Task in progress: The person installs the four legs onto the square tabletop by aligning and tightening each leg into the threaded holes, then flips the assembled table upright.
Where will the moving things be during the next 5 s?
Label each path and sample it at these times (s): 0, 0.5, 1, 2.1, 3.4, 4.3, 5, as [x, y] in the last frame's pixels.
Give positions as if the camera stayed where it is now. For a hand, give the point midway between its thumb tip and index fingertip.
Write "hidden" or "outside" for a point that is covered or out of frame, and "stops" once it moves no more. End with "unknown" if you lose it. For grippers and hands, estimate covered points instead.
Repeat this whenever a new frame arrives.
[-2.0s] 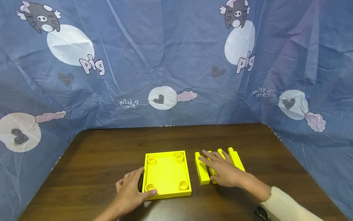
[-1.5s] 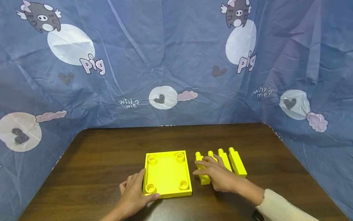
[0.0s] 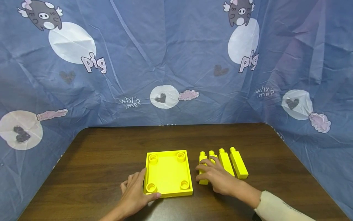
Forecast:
yellow square table leg: [203, 168] [202, 170] [202, 163] [198, 156] [177, 150] [160, 148] [153, 147]
right hand: [201, 175] [199, 174] [197, 166] [193, 154] [174, 143] [160, 140] [152, 140]

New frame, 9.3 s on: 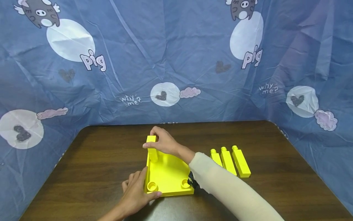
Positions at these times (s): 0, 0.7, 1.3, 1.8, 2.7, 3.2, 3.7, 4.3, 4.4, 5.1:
right hand: [148, 141] [149, 141] [149, 138] [147, 140] [148, 141] [149, 140] [161, 140] [170, 143] [172, 144] [185, 151]

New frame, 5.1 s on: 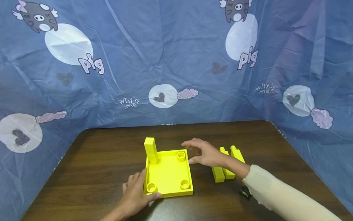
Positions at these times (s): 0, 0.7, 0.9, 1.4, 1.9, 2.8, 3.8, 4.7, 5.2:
yellow square table leg: [217, 168] [217, 168] [217, 168] [217, 168] [216, 165] [215, 167] [207, 152] [198, 142] [191, 139]
right hand: [183, 151] [198, 160] [202, 163] [212, 172] [217, 170] [211, 171] [205, 147] [198, 134] [190, 131]

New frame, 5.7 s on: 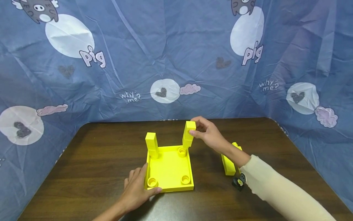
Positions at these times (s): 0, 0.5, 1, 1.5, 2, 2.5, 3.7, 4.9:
yellow square table leg: [188, 135] [185, 138] [183, 140] stops
right hand: [187, 127] [183, 131] [181, 132] [180, 134] stops

